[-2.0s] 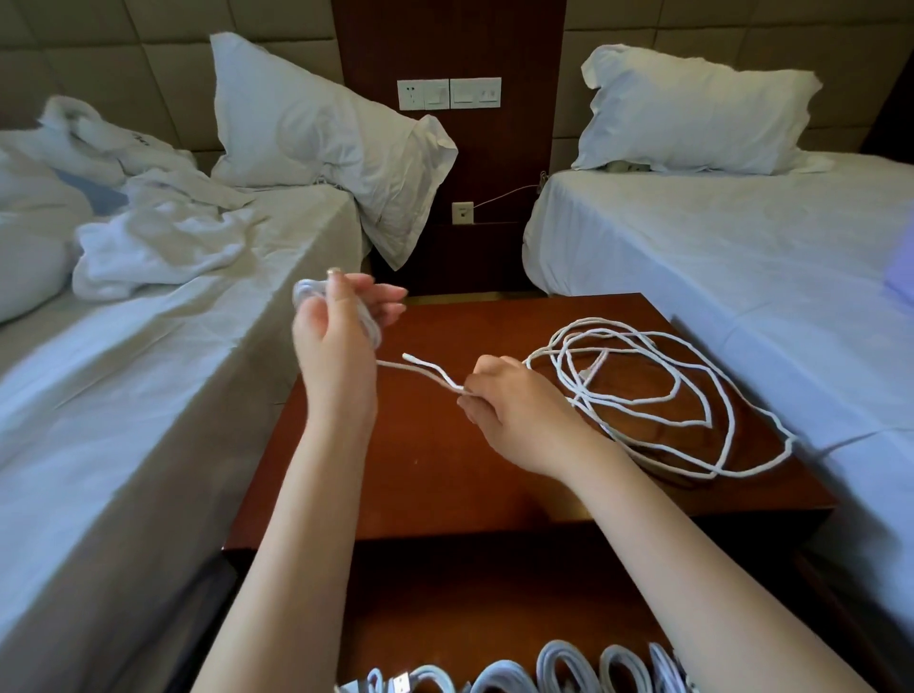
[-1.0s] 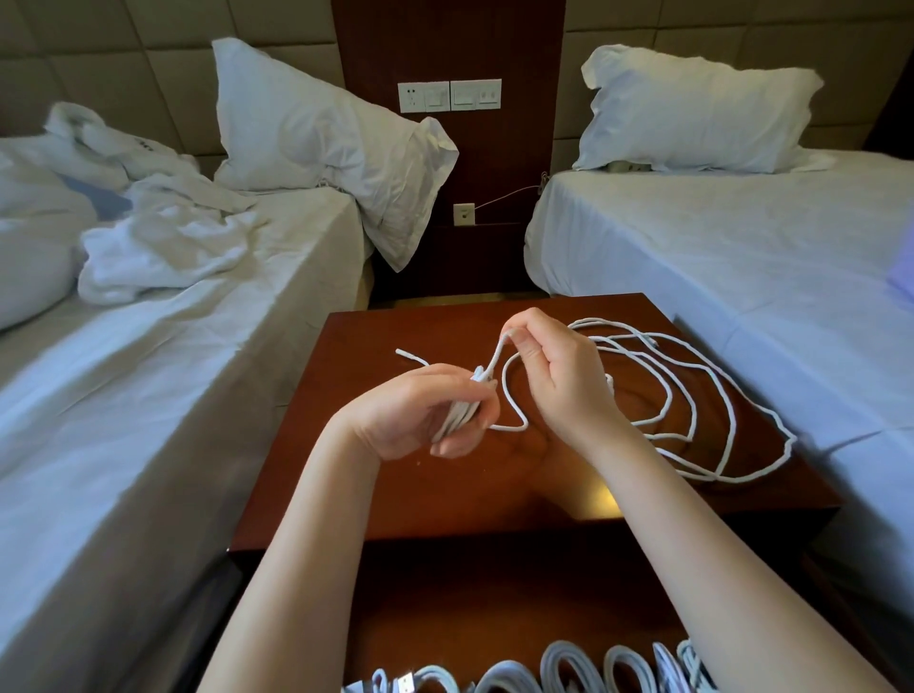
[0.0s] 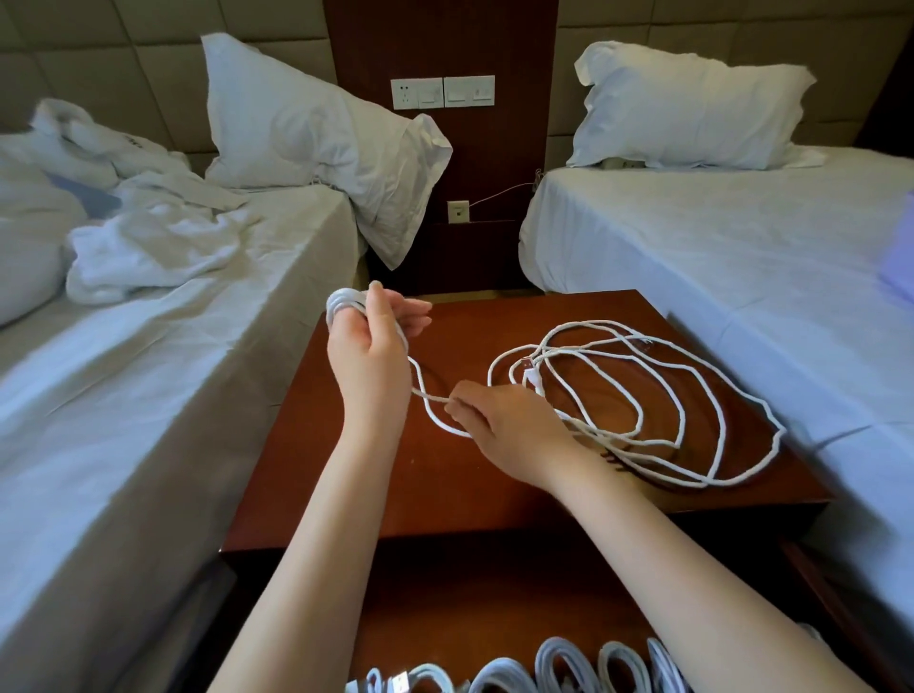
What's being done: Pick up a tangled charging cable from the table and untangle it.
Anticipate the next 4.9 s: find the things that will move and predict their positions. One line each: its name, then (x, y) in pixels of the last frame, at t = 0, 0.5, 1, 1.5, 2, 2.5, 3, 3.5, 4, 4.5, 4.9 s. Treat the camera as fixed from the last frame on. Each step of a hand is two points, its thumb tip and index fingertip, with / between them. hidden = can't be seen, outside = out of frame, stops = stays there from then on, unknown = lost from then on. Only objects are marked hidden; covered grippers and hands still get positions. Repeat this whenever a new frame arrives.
white charging cable: (350, 302) (412, 362) (403, 359) (400, 346) (429, 339) (459, 351) (481, 366) (482, 323) (483, 364) (491, 373) (482, 359)
left hand: (369, 288)/(412, 309) (425, 358)/(418, 394) (422, 351)/(400, 392) (423, 334)/(404, 385) (432, 298)/(426, 369) (463, 303)/(456, 386) (462, 291)/(469, 358) (436, 314)/(470, 327) (459, 313)/(464, 357) (479, 316)/(476, 373) (439, 308)/(444, 361)
right hand: (447, 400)/(457, 416) (452, 407)/(488, 412) (465, 402)/(479, 385) (448, 392)/(445, 391) (474, 336)/(458, 289) (477, 330)/(456, 344) (478, 325)/(473, 340) (508, 325)/(490, 346) (492, 331)/(495, 350) (493, 333)/(492, 354) (455, 402)/(467, 346)

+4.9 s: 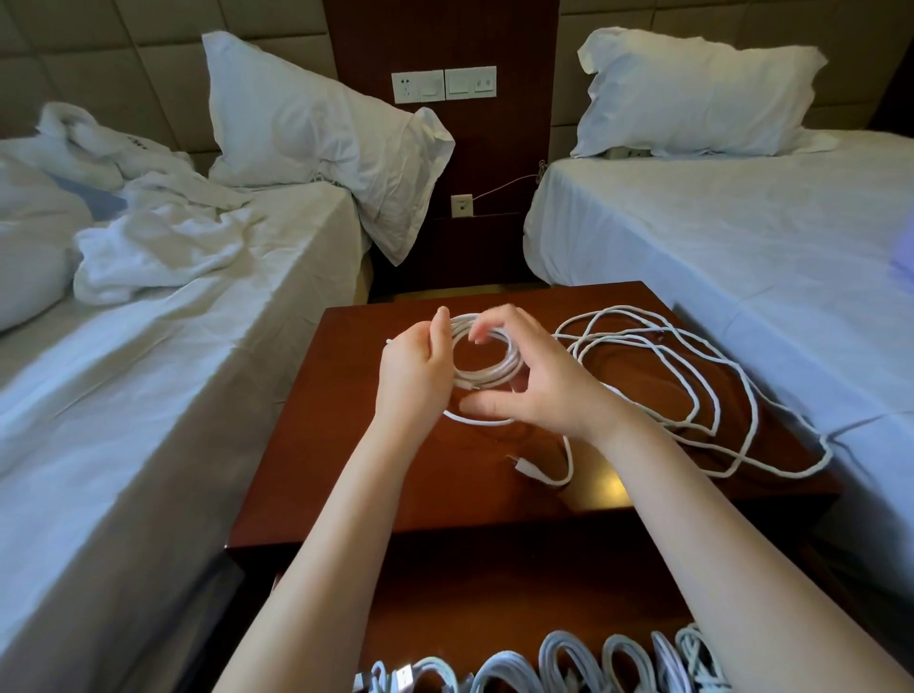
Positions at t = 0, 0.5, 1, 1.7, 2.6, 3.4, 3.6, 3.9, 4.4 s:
white charging cable: (483, 353) (477, 347) (453, 347) (421, 324) (543, 392) (450, 320) (442, 312) (456, 305) (520, 392)
left hand: (439, 303)/(444, 356) (445, 305)/(455, 353) (414, 314)/(410, 359) (370, 296)/(387, 343) (523, 336)/(512, 388) (403, 300)/(425, 330) (388, 290)/(401, 311) (400, 275)/(416, 297) (506, 336)/(501, 355)
right hand: (456, 397)/(467, 340) (463, 362)/(461, 363) (500, 324)/(492, 331) (444, 380)/(436, 410) (524, 318)/(538, 355) (474, 345)/(471, 375) (454, 362)/(457, 396) (472, 363)/(474, 389) (501, 350)/(509, 366)

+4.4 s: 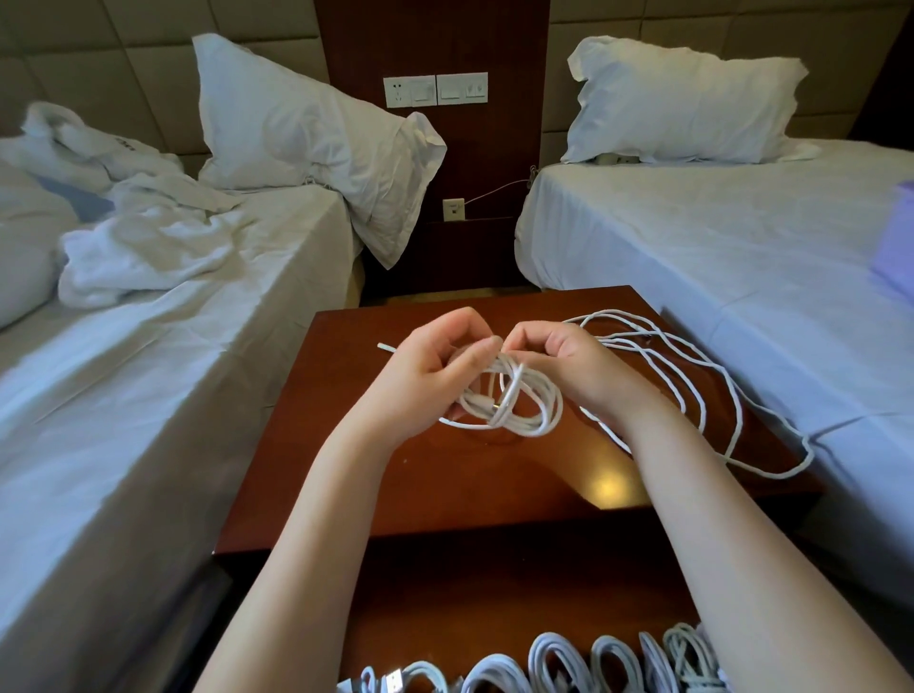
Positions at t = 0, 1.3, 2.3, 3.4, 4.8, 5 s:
white charging cable: (510, 396) (484, 380) (472, 355) (475, 337) (467, 359) (452, 406)
left hand: (496, 340)/(491, 359) (466, 338)/(453, 351) (451, 328)/(453, 346) (464, 324)/(465, 354) (442, 341)/(453, 377) (430, 384)/(443, 417)
right hand: (490, 354)/(499, 369) (488, 360)/(488, 376) (474, 347)/(482, 370) (472, 340)/(491, 347) (482, 365)/(491, 366) (470, 408)/(476, 407)

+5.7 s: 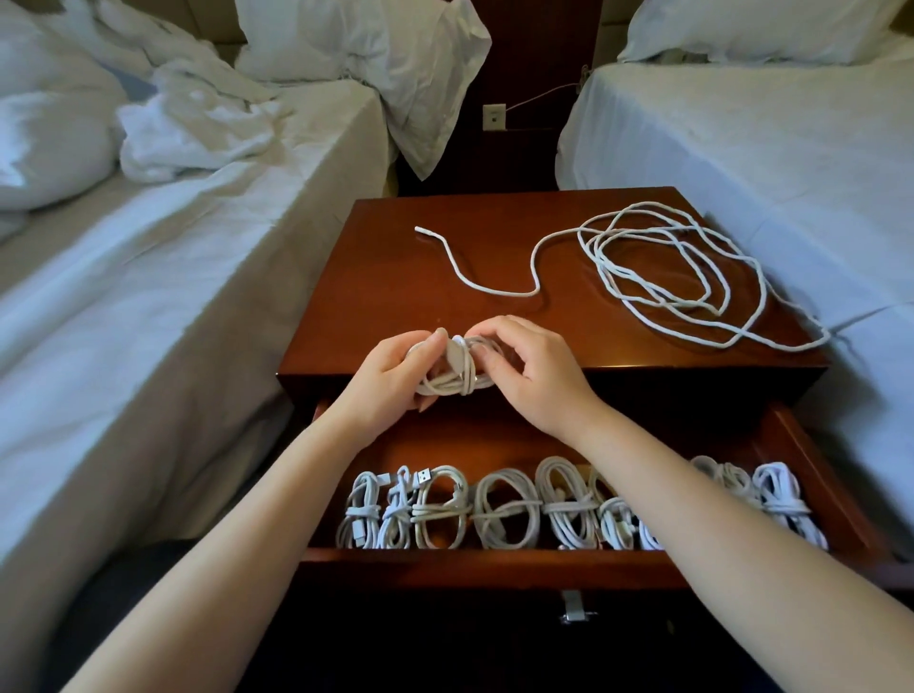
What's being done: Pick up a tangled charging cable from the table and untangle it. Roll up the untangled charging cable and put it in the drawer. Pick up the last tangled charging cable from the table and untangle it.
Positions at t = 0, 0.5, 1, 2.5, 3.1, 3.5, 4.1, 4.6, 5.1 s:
white charging cable: (457, 366) (415, 424) (372, 455) (400, 426) stops
left hand: (447, 326)/(446, 374) (383, 394)/(369, 417) (347, 381)/(334, 398) (418, 208)/(426, 214) (444, 238)/(427, 267) (474, 210)/(491, 228) (415, 165)/(431, 139) (414, 224)/(427, 220) (490, 217)/(491, 266)
right hand: (472, 342)/(464, 338) (431, 401)/(440, 408) (386, 438)/(402, 427) (444, 289)/(469, 288) (545, 207)/(537, 217) (547, 211)/(534, 224) (455, 274)/(479, 289) (505, 236)/(510, 244) (522, 206)/(515, 199)

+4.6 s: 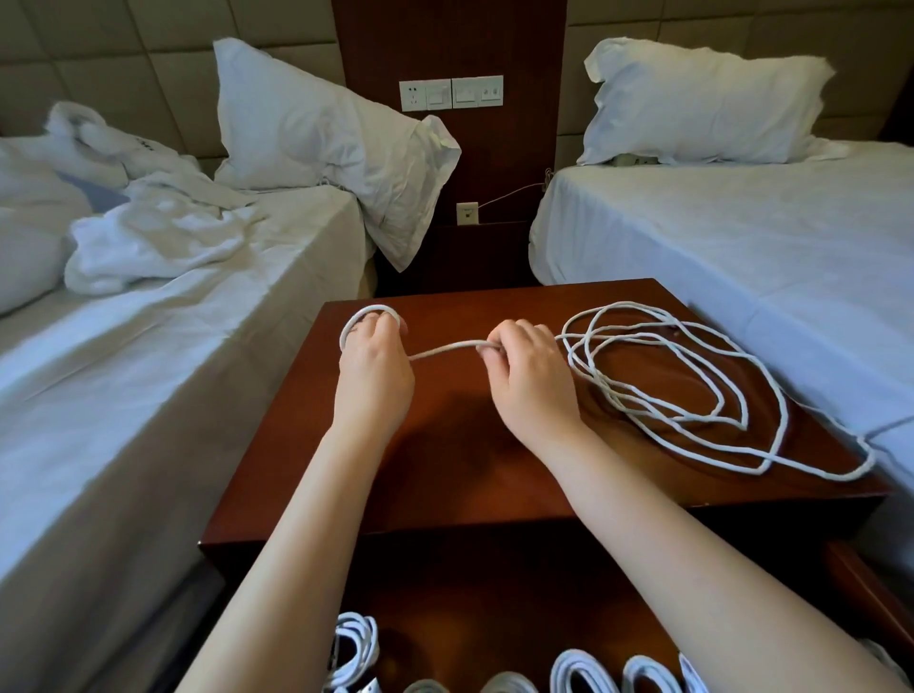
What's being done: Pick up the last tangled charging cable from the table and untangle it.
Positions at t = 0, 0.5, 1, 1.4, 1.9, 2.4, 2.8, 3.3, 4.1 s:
long white charging cable: (663, 381) (668, 382) (659, 380) (653, 378) (662, 370) (668, 361) (660, 361) stops
left hand: (383, 336)/(398, 330) (468, 328)/(472, 381) (453, 293)/(482, 314) (363, 293)/(391, 298) (392, 320)/(393, 345) (481, 321)/(485, 394) (477, 316)/(486, 362) (367, 287)/(402, 296) (416, 357)/(419, 381)
right hand: (486, 346)/(492, 353) (502, 315)/(494, 305) (465, 375)/(459, 382) (441, 387)/(451, 392) (473, 348)/(473, 351) (490, 319)/(490, 284) (477, 362)/(462, 355) (432, 396)/(423, 364) (484, 329)/(483, 317)

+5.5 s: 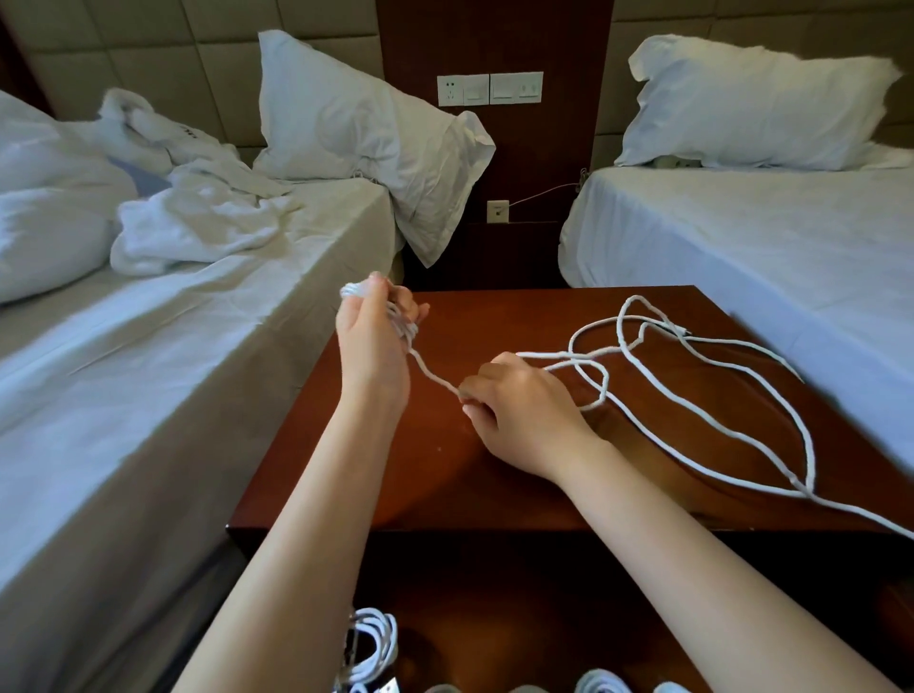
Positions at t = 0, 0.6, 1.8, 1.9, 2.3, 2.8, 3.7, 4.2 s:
left hand: (378, 278)/(392, 293) (393, 320)/(413, 352) (491, 301)/(503, 320) (468, 281)/(480, 299) (359, 283)/(378, 288) (406, 310)/(414, 352) (512, 384)/(498, 405) (499, 307)/(494, 322)
right hand: (465, 392)/(458, 390) (492, 340)/(505, 346) (486, 371)/(504, 390) (475, 372)/(500, 406) (447, 412)/(482, 414) (498, 333)/(514, 338) (538, 314)/(534, 320) (501, 385)/(488, 365)

